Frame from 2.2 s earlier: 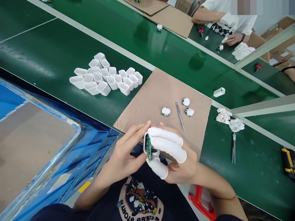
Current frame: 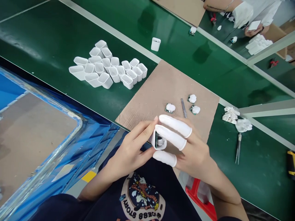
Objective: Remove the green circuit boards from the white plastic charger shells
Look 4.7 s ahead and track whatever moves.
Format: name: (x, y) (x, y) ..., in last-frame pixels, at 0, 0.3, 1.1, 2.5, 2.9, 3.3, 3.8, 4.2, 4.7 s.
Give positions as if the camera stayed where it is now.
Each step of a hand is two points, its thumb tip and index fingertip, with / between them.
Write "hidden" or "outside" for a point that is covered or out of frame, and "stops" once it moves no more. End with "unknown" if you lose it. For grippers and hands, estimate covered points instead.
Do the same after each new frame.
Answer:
white plastic charger shell: (159, 140) (157, 136) (149, 142) (151, 141) (155, 142) (155, 141) (156, 142) (154, 142) (153, 142)
green circuit board with white top: (159, 140) (157, 138) (149, 144) (152, 143) (155, 144) stops
left hand: (156, 140)/(163, 116) (152, 138)/(159, 115) (153, 136)/(152, 133) (153, 136)/(155, 130) (158, 148)/(156, 130) (158, 145)/(156, 131) (154, 139)/(156, 134) (156, 138)/(152, 137) (159, 140)/(151, 137)
right hand: (156, 152)/(157, 127) (154, 147)/(155, 130) (154, 145)/(151, 139) (153, 142)/(149, 136) (149, 150)/(149, 140) (151, 156)/(151, 138) (170, 139)/(167, 139) (162, 146)/(161, 141) (161, 146)/(159, 142)

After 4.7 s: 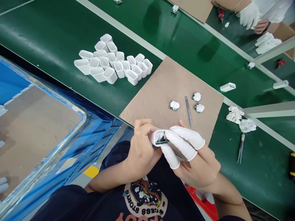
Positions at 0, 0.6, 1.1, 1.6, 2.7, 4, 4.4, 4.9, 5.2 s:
white plastic charger shell: (159, 138) (161, 139) (158, 135) (156, 133) (205, 84) (236, 94) stops
white plastic charger shell: (110, 75) (110, 75) (110, 75) (110, 75) (110, 75) (126, 95) (136, 102) (157, 133) (163, 141)
green circuit board with white top: hidden (139, 4) (139, 4) (139, 4) (139, 4) (146, 79) (124, 56) (175, 130) (180, 148)
left hand: (164, 136)/(157, 132) (162, 137)/(159, 134) (161, 135)/(158, 131) (158, 134)/(154, 132) (111, 84)/(105, 77) (130, 102)/(127, 91) (137, 110)/(139, 93) (153, 139)/(164, 117) (157, 146)/(169, 123)
right hand: (168, 142)/(167, 137) (165, 141)/(161, 134) (164, 141)/(160, 131) (161, 144)/(157, 142) (200, 59)/(203, 56) (158, 100)/(157, 97) (159, 107)/(156, 94) (174, 156)/(174, 132) (177, 162)/(175, 145)

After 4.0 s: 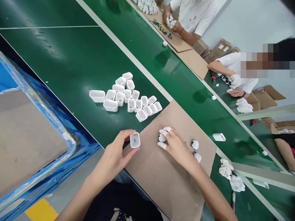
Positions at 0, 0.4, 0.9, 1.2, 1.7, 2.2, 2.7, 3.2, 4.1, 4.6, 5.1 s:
white plastic charger shell: (135, 140) (147, 159) outside outside outside outside (175, 215) (180, 218) (183, 220) (180, 219) (178, 212)
green circuit board with white top: (162, 137) (171, 164) hidden outside outside outside outside outside outside outside outside
left hand: (135, 145)/(136, 133) (142, 161)/(151, 146) (158, 215)/(179, 198) outside/(186, 211) outside/(185, 212) outside/(185, 206) (160, 208)/(179, 195) (164, 205)/(183, 201) (163, 200)/(188, 206) (162, 202)/(181, 205) (162, 197)/(175, 192)
right hand: (160, 141)/(160, 138) (166, 162)/(165, 148) outside outside outside outside outside/(190, 195) outside/(168, 184) (184, 201)/(177, 201) (184, 201)/(177, 205) (184, 206)/(179, 201)

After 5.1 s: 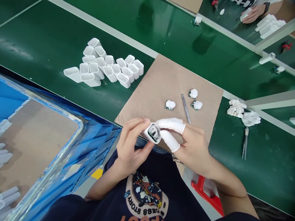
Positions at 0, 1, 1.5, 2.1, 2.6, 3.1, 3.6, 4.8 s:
white plastic charger shell: (153, 133) (154, 136) (160, 138) (159, 136) (161, 131) (161, 134) (163, 136) hidden
green circuit board with white top: (153, 134) (150, 139) (155, 141) (154, 139) (161, 134) (165, 135) (166, 138) hidden
left hand: (150, 134)/(151, 121) (150, 136)/(145, 128) (154, 138)/(152, 130) (152, 136)/(150, 129) (154, 133)/(159, 126) (157, 135)/(164, 128) (158, 136)/(165, 130) (117, 95)/(112, 84)
right hand: (164, 131)/(156, 127) (152, 144)/(148, 134) (173, 131)/(185, 133) (176, 121)/(170, 122) (173, 124)/(165, 123) (170, 125)/(164, 129) (167, 126)/(165, 131) unknown

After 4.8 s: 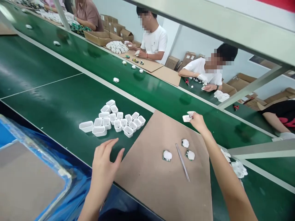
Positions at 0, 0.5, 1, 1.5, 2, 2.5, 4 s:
white plastic charger shell: (129, 131) (128, 131) (145, 166) (151, 179) (167, 219) outside (174, 215)
green circuit board with white top: (167, 155) (167, 155) (168, 160) (171, 177) outside outside outside
left hand: (123, 148)/(121, 139) (127, 135)/(129, 129) (144, 170)/(142, 167) (150, 184)/(155, 168) outside/(172, 198) outside/(185, 212) outside/(181, 196)

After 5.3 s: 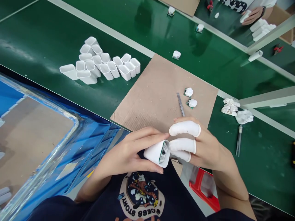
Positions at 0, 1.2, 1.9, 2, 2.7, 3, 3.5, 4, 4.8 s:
white plastic charger shell: (158, 153) (149, 158) (146, 144) hidden (246, 66) (247, 66) (250, 66) (250, 66) hidden
green circuit board with white top: (163, 153) (160, 155) (157, 135) (155, 125) hidden hidden hidden hidden hidden
white plastic charger shell: (106, 72) (106, 72) (106, 72) (106, 72) (106, 72) (106, 72) (102, 69) (143, 113) (158, 131)
green circuit board with white top: (177, 55) (177, 55) (177, 55) (177, 55) (177, 55) (177, 55) (188, 44) (151, 81) (163, 140)
left hand: (164, 174)/(175, 135) (162, 178)/(173, 140) (159, 145)/(161, 124) (157, 133)/(156, 116) (116, 85)/(114, 78) (111, 85)/(111, 78) (108, 78)/(105, 70) (140, 116)/(143, 116) (163, 135)/(168, 112)
right hand: (173, 151)/(170, 149) (166, 155)/(168, 154) (165, 137)/(165, 145) (162, 132)/(161, 133) (224, 75)/(228, 75) (224, 80)/(230, 77) (196, 90)/(194, 85) (161, 116)/(158, 104) (166, 148)/(171, 126)

